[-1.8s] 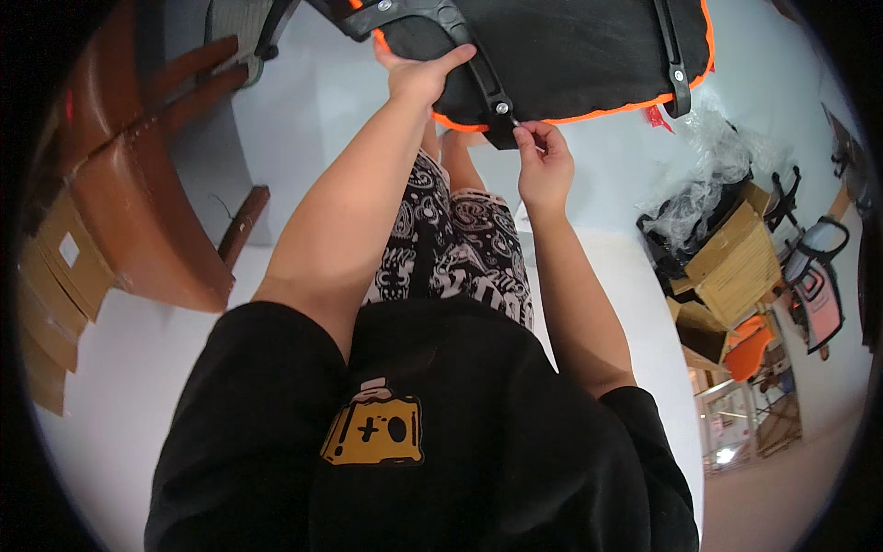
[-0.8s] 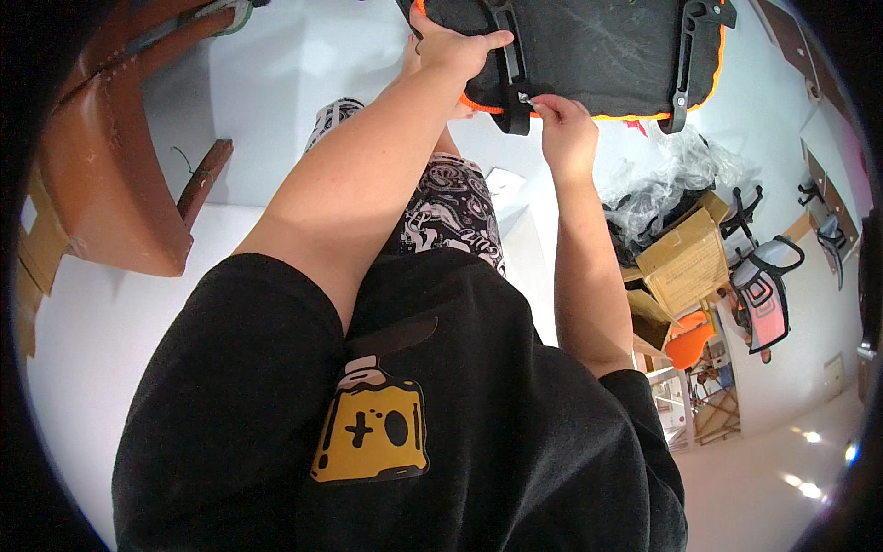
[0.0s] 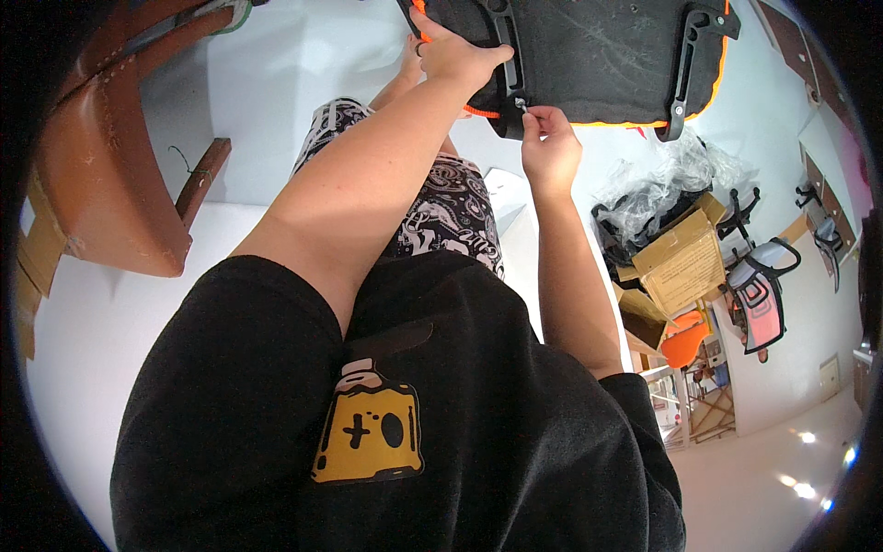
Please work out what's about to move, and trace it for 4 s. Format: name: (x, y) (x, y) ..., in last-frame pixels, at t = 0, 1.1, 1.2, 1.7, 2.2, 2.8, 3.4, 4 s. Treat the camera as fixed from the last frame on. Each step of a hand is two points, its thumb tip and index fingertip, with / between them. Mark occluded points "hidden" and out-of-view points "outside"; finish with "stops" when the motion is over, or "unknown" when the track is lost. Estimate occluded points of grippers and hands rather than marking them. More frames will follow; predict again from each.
black and orange office chair seat with armrests: (593, 46) (520, 0) outside outside outside (562, 51) (569, 53) (571, 58)
small silver hex key: (526, 110) hidden hidden (469, 102) hidden hidden (496, 116) (484, 115)
left hand: (507, 51)/(404, 6) (447, 41)/(379, 23) (441, 38)/(390, 21) (429, 33)/(390, 12) (450, 47)/(399, 6) (461, 62)/(361, 34) (481, 62)/(378, 27) (481, 69)/(383, 35)
right hand: (527, 114)/(531, 113) (444, 97)/(457, 79) (447, 94)/(456, 75) (473, 114)/(483, 109) (440, 97)/(455, 101) (486, 94)/(495, 87) (490, 122)/(510, 124) (508, 108)/(475, 115)

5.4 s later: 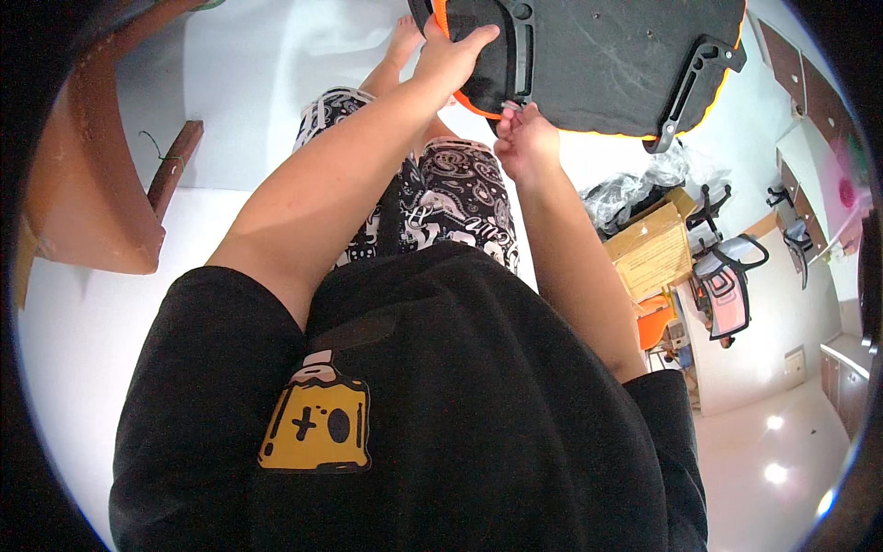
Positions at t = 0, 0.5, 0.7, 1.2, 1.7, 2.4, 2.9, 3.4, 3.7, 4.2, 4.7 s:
black and orange office chair seat with armrests: (607, 48) (600, 49) (591, 42) (533, 12) outside outside outside outside outside outside outside
small silver hex key: (512, 106) (509, 102) (502, 97) (485, 85) (465, 71) (396, 82) (389, 100) (394, 99) (376, 99) (370, 105) (360, 56)
left hand: (498, 22)/(464, 6) (448, 34)/(397, 40) (444, 117)/(408, 99) (450, 117)/(427, 69) (399, 59)/(435, 56) (371, 115)/(385, 72) (363, 103)/(364, 90) (364, 103)/(375, 65) (362, 101)/(372, 61) (365, 100)/(377, 66) (354, 96)/(369, 60)
right hand: (529, 102)/(501, 108) (532, 112)/(539, 111) (496, 118)/(487, 91) (442, 81)/(441, 78) (473, 79)/(493, 65) (394, 93)/(413, 84) (372, 94)/(393, 71) (383, 92)/(378, 81) (387, 104)/(363, 89) (373, 108)/(373, 86) (352, 70)/(368, 62)

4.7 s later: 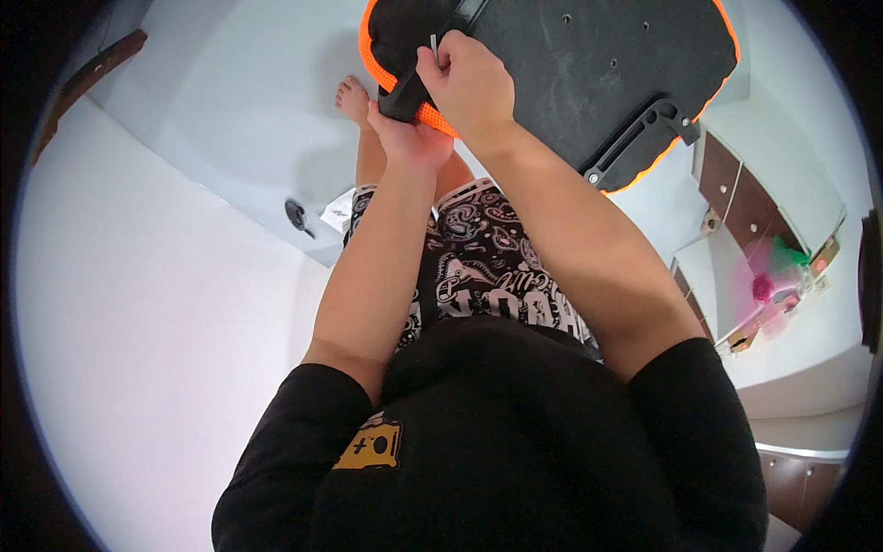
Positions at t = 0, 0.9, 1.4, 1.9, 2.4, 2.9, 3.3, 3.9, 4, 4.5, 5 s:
black and orange office chair seat with armrests: (573, 55) (563, 64) (558, 60) (523, 60) (514, 55) (540, 47) (549, 37) (564, 37) (566, 40) (572, 43) (585, 42)
small silver hex key: (435, 47) (428, 67) (515, 87) (493, 84) (487, 78) (490, 80) (496, 83) (505, 81) (504, 83) (495, 85) (419, 45)
left hand: (380, 87)/(421, 58) (376, 92)/(410, 56) (403, 78)/(424, 57) (390, 78)/(408, 65) (368, 75)/(382, 69) (379, 74)/(381, 71) (391, 89)/(396, 96) (384, 105)/(412, 90) (380, 108)/(407, 94) (385, 93)/(404, 91) (371, 96)/(401, 76)
right hand: (421, 55)/(439, 57) (433, 68)/(436, 57) (526, 90)/(522, 86) (501, 87)/(501, 82) (495, 80)/(495, 77) (498, 81)/(498, 80) (508, 86)/(503, 84) (518, 84)/(516, 81) (516, 85)/(513, 82) (508, 87)/(505, 83) (420, 43)/(420, 30)

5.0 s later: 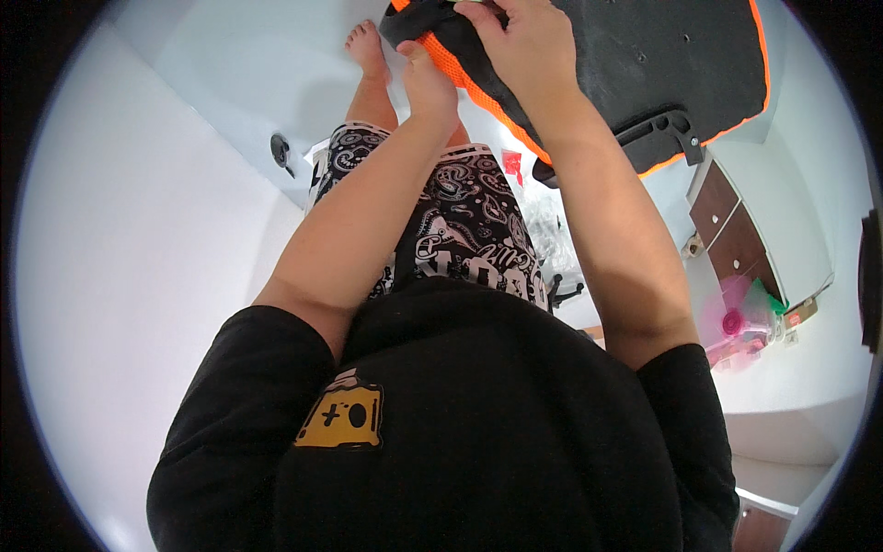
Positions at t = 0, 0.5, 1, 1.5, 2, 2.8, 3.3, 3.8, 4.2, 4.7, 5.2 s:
black and orange office chair seat with armrests: (628, 48) (613, 17) (614, 22) (617, 16) (618, 16) (632, 18) (632, 16) (635, 17) (640, 17) (631, 20) (645, 11)
small silver hex key: (466, 3) outside (466, 2) (478, 9) (440, 13) outside outside outside outside outside (513, 18)
left hand: (399, 42)/(434, 30) (400, 44)/(440, 37) (420, 36)/(454, 48) (435, 28)/(458, 42) (424, 36)/(466, 34) (429, 33)/(465, 32) (423, 28)/(462, 23) (433, 28)/(465, 32) (435, 24)/(469, 28) (449, 20)/(475, 44) (449, 53)/(476, 58)
right hand: (468, 1)/outside outside (456, 6)/outside (476, 28)/(495, 6) (443, 7)/outside outside outside outside outside outside/(511, 21) (516, 29)/(533, 33)

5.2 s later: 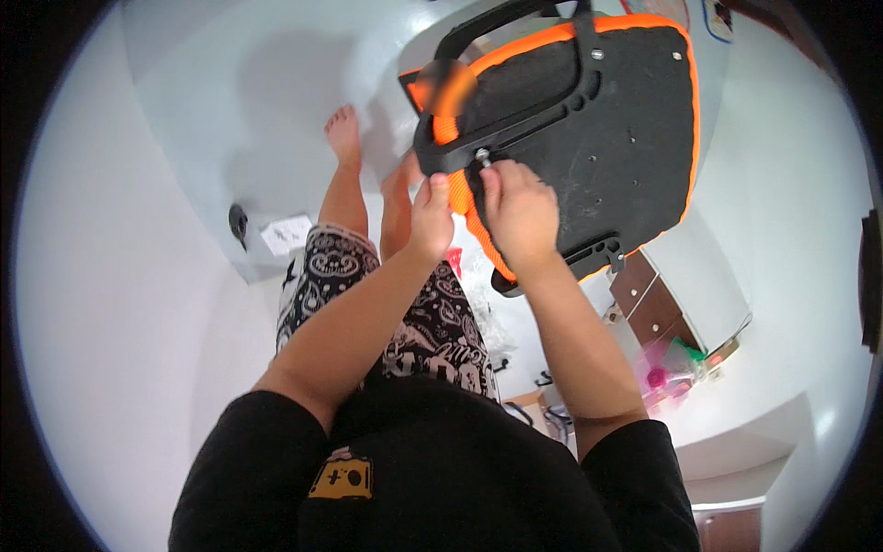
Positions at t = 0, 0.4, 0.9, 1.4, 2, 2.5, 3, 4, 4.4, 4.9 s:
black and orange office chair seat with armrests: (586, 145) (585, 162) (606, 170) (588, 164) (567, 182) (601, 168) (609, 141) (628, 86) (630, 70) (683, 9)
small silver hex key: (486, 161) (472, 168) (463, 175) (452, 169) (436, 211) (440, 215) hidden hidden hidden hidden
left hand: (422, 175)/(441, 180) (424, 179)/(429, 185) (554, 84)/(607, 83) (550, 58)/(587, 60) (536, 100)/(569, 97) (528, 107)/(564, 104) (550, 74)/(585, 72) (408, 3)/(428, 26) outside/(429, 3) outside
right hand: (488, 173)/(498, 175) (469, 178)/(476, 182) (454, 180)/(466, 192) (447, 171)/(451, 188) (441, 211)/(417, 212) (447, 216)/(415, 201) (450, 171)/(469, 162) outside/(486, 16) outside outside

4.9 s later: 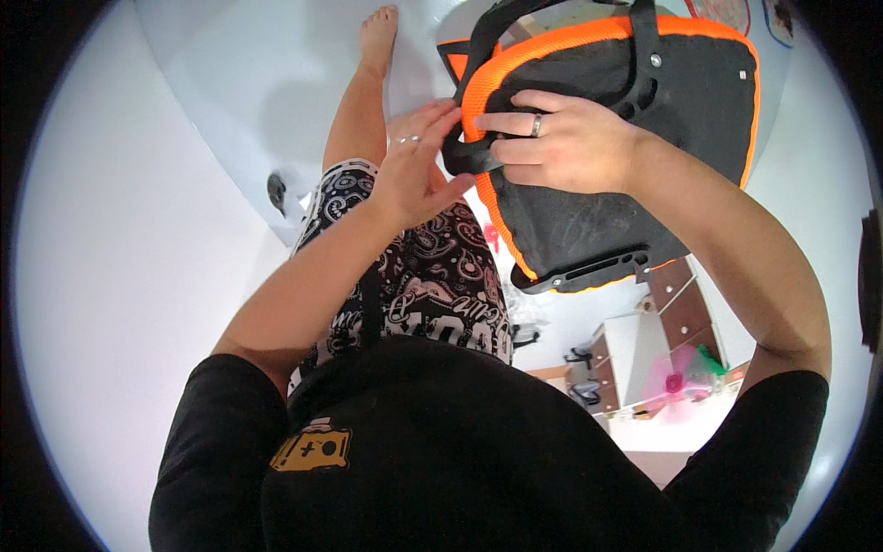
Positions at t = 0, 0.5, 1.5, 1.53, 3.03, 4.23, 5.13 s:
black and orange office chair seat with armrests: (614, 159) (625, 162) (627, 205) (621, 206) (617, 248) (630, 219) (635, 184)
left hand: (464, 172)/(454, 113) (485, 182)/(494, 135) (519, 175)/(543, 177) (534, 163)/(557, 168) (580, 216)/(606, 212) (528, 209)/(541, 169) (525, 173)/(540, 138)
right hand: (527, 173)/(524, 167) (559, 167)/(563, 168) (568, 230)/(569, 226) (563, 233)/(564, 228) (514, 282)/(496, 290) (592, 212)/(587, 208) (581, 166)/(581, 174)

